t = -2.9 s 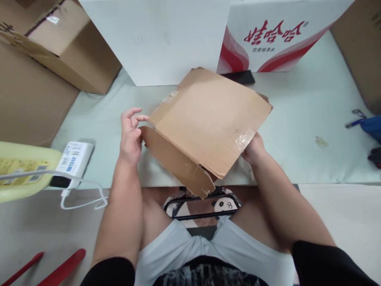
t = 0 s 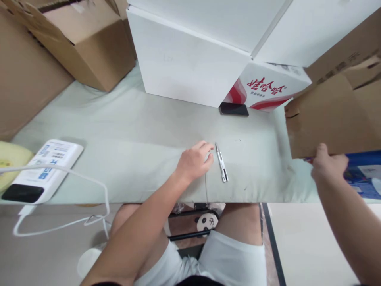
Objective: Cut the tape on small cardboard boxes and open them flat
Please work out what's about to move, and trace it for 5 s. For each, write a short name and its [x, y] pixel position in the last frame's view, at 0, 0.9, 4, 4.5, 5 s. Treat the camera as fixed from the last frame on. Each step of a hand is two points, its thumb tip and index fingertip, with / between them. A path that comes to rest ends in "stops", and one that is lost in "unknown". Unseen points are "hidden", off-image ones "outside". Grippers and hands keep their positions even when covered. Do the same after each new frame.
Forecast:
left hand: [209, 154]/[213, 152] [187, 146]/[192, 143] [168, 141]/[173, 142] [171, 143]/[175, 144] [175, 147]/[179, 151]

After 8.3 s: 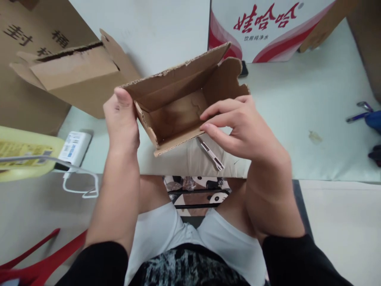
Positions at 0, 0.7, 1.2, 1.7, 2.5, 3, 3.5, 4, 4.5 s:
small taped cardboard box: [182, 103] [188, 91] [201, 93] [204, 97] [205, 105] [204, 93] [150, 84] [181, 114] [196, 114]
silver utility knife: [210, 154] [210, 154] [210, 154] [210, 154] [210, 154] [210, 154] [213, 154] [236, 110] [225, 108]
left hand: [114, 90]/[140, 99] [158, 66]/[160, 77] [169, 67]/[168, 89] [173, 69]/[175, 89] [160, 72]/[172, 86] [194, 116]/[180, 93] [128, 118]/[150, 120] [171, 142]/[176, 143] [179, 82]/[183, 68]
right hand: [205, 126]/[205, 140] [233, 110]/[234, 80] [244, 91]/[253, 58] [239, 91]/[236, 77] [237, 95]/[245, 76] [227, 105]/[230, 120] [205, 147]/[207, 146] [244, 86]/[233, 85] [220, 90]/[218, 98]

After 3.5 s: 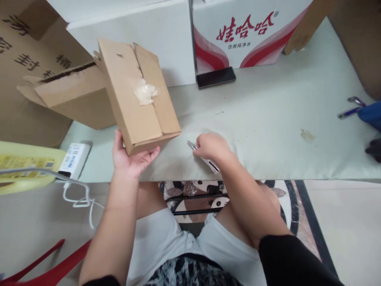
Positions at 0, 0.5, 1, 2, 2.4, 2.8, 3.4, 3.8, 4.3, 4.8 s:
small taped cardboard box: [140, 95] [173, 121] [179, 121] [195, 136] [180, 144] [195, 140] [194, 138] [196, 139] [191, 140] [191, 138]
silver utility knife: [205, 158] [222, 114] [206, 113] [234, 109] [251, 104] [254, 98] [253, 103] [227, 120] [219, 150] [210, 165]
left hand: [120, 128]/[143, 128] [163, 148]/[168, 149] [159, 93]/[163, 81] [183, 90]/[180, 102] [164, 93]/[172, 108] [185, 93]/[183, 107] [189, 93]/[185, 106] [188, 91]/[185, 107] stops
right hand: [197, 151]/[198, 151] [225, 91]/[217, 91] [197, 98]/[200, 104] [222, 91]/[225, 72] [213, 91]/[217, 85] [215, 93]/[217, 89] [213, 89]/[203, 109] [185, 119]/[187, 127] [186, 138]/[188, 138] [185, 143]/[189, 139]

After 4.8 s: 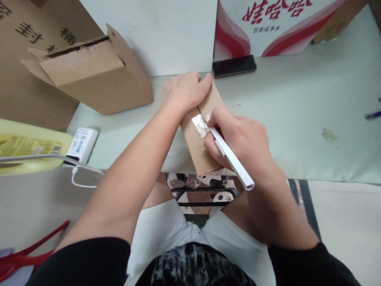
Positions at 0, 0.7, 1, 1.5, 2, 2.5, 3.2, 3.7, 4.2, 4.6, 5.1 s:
silver utility knife: [231, 157] [235, 153] [231, 153] [229, 147] [226, 149] [227, 147] [230, 150] [229, 150] [229, 150] [234, 151] [237, 150]
left hand: [208, 77]/[201, 95] [207, 77]/[201, 96] [202, 73]/[204, 87] [201, 62]/[205, 83] [203, 65]/[204, 87] [206, 79]/[203, 95] stops

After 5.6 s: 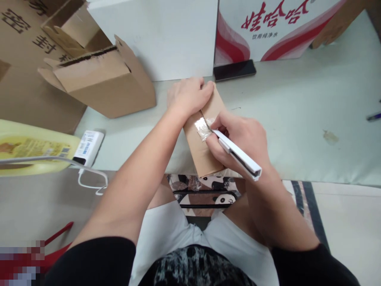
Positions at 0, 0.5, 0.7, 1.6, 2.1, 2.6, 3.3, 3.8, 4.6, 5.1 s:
small taped cardboard box: [206, 131] [207, 132] [208, 132] [208, 133] [208, 131] [201, 116] [191, 121] [192, 120] [192, 122] [192, 111]
silver utility knife: [236, 153] [232, 151] [243, 156] [235, 144] [232, 143] [245, 131] [243, 125] [242, 123] [240, 130] [248, 127]
left hand: [208, 83]/[205, 99] [208, 83]/[205, 98] [208, 83]/[205, 98] [198, 76]/[208, 81] [197, 76]/[203, 87] [183, 84]/[174, 78] [182, 100]/[170, 85] [182, 95]/[177, 85] [186, 99]/[185, 93] [181, 93]/[175, 78]
right hand: [212, 134]/[212, 131] [212, 136]/[212, 136] [214, 139]/[214, 138] [212, 145]/[217, 124] [223, 154]/[222, 122] [220, 138]/[229, 109] [226, 108]/[219, 111] [224, 109]/[221, 110] [222, 111]/[218, 116] [230, 104]/[225, 111]

